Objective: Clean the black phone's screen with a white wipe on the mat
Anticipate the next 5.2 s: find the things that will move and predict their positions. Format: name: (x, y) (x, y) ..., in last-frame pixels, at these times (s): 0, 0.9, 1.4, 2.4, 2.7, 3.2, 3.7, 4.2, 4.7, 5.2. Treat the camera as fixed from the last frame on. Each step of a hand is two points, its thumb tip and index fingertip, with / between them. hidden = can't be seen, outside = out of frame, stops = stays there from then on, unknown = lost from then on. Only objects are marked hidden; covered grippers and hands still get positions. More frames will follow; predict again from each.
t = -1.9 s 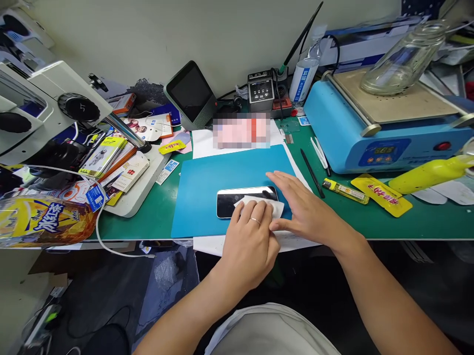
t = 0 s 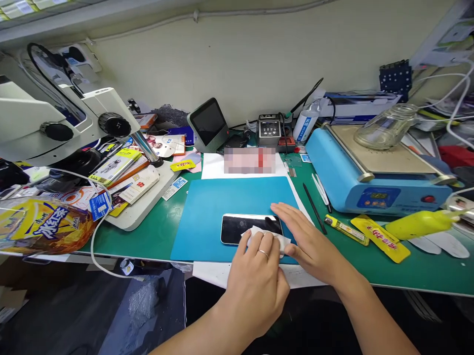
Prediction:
white wipe: (268, 239) (269, 235) (275, 228) (250, 228) (248, 233) (254, 230) (269, 245) (271, 237) (243, 239) (236, 240)
left hand: (282, 262)/(287, 248) (281, 255)/(282, 232) (298, 256)/(293, 238) (258, 243)/(257, 223) (256, 245)/(256, 223) (263, 246)/(262, 225) (275, 263)/(280, 241) (278, 257)/(282, 238) (246, 260)/(250, 237) (240, 256)/(246, 234)
right hand: (283, 254)/(269, 207) (279, 261)/(270, 210) (283, 247)/(275, 203) (276, 247)/(273, 207) (276, 248)/(273, 206) (276, 249)/(274, 206) (277, 251)/(272, 207) (279, 255)/(272, 207) (276, 248)/(273, 205) (275, 251)/(271, 207)

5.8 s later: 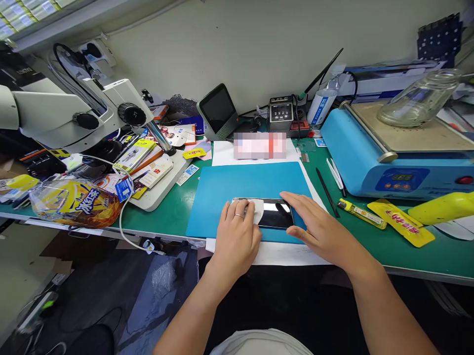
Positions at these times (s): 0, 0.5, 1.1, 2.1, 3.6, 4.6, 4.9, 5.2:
white wipe: (252, 208) (258, 212) (282, 214) (278, 217) (279, 213) (248, 211) (246, 221) (246, 213)
left hand: (251, 225)/(255, 206) (264, 224)/(266, 206) (303, 236)/(301, 217) (302, 239)/(291, 217) (297, 224)/(291, 212) (256, 225)/(255, 207) (253, 233)/(252, 212) (253, 227)/(251, 207)
right hand: (282, 231)/(277, 194) (282, 234)/(277, 196) (289, 231)/(280, 193) stops

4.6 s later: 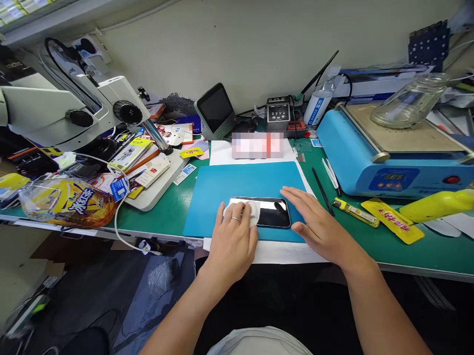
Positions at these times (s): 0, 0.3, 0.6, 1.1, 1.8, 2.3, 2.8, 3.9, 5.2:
white wipe: (246, 209) (244, 219) (244, 212) (252, 220) (252, 208) (224, 213) (220, 210) stops
left hand: (254, 223)/(253, 206) (251, 231)/(250, 210) (251, 225)/(249, 206) (257, 229)/(258, 211) (257, 223)/(257, 204) (222, 204)/(227, 208) (232, 218)/(231, 197) (231, 219)/(232, 200) (231, 218)/(233, 201)
right hand: (290, 228)/(278, 191) (288, 226)/(278, 191) (289, 228)/(278, 192) (287, 229)/(276, 193) (288, 228)/(277, 193) (284, 222)/(278, 197) (228, 226)/(229, 199) (232, 224)/(235, 205) (233, 224)/(235, 206)

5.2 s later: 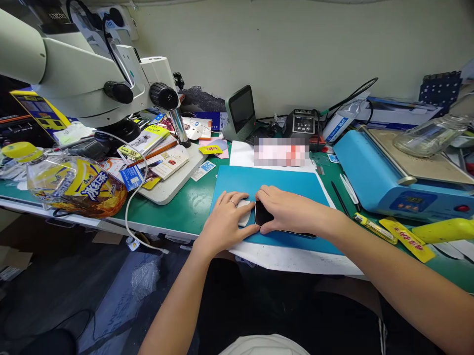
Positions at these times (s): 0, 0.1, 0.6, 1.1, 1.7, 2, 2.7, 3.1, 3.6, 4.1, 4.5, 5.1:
white wipe: (244, 213) (244, 213) (244, 213) (244, 212) (248, 206) (304, 244) (303, 286) (267, 212) (281, 227) (285, 218) (296, 214) (302, 217)
clear glass screen protector with black rim: (283, 218) (283, 218) (284, 218) (293, 158) (295, 193) stops
left hand: (257, 224)/(258, 206) (257, 224)/(258, 206) (257, 224)/(259, 203) (242, 205)/(245, 199) (242, 202)/(246, 206) (293, 243)/(298, 242) (288, 267)/(295, 250) (266, 221)/(281, 216) (300, 262)/(291, 229) (309, 248)/(295, 218) (327, 250)/(306, 213) (343, 259)/(315, 217)
right hand: (260, 230)/(262, 212) (260, 229)/(262, 211) (259, 228)/(258, 208) (292, 183)/(290, 143) (323, 217)/(332, 186) (313, 281)/(300, 254) (315, 277)/(295, 279) (325, 248)/(314, 236) (342, 237)/(333, 226) stops

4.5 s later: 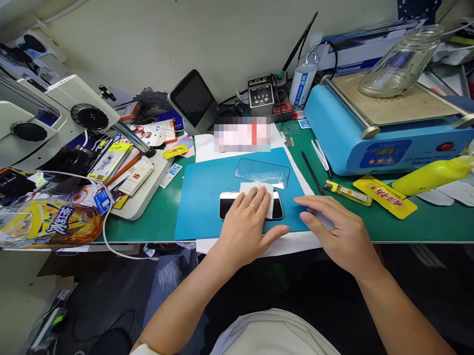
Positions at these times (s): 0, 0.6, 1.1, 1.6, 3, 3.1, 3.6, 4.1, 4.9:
white wipe: (258, 196) (265, 198) (246, 195) (215, 200) (235, 205) (253, 200) (223, 193) (222, 193) (238, 188)
left hand: (289, 227)/(270, 193) (305, 233)/(280, 194) (286, 221)/(260, 189) (233, 214)/(227, 192) (264, 236)/(251, 207) (292, 239)/(271, 203) (251, 213)/(237, 190) (244, 209)/(235, 188) (271, 207)/(254, 185)
right hand: (300, 214)/(293, 202) (299, 214)/(291, 205) (296, 216)/(289, 205) (297, 217)/(289, 205) (297, 219)/(291, 207) (298, 219)/(291, 207) (293, 218)/(287, 206) stops

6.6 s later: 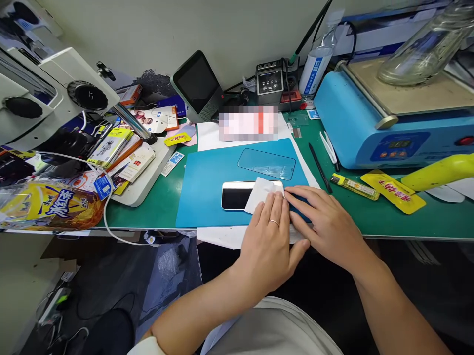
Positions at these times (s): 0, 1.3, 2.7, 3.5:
white wipe: (264, 196) (262, 199) (255, 182) (223, 199)
left hand: (307, 235)/(287, 196) (297, 235)/(286, 201) (282, 207)/(271, 182) (243, 221)/(240, 197)
right hand: (290, 210)/(282, 195) (299, 206)/(284, 189) (299, 207)/(282, 190) (288, 208)/(285, 191)

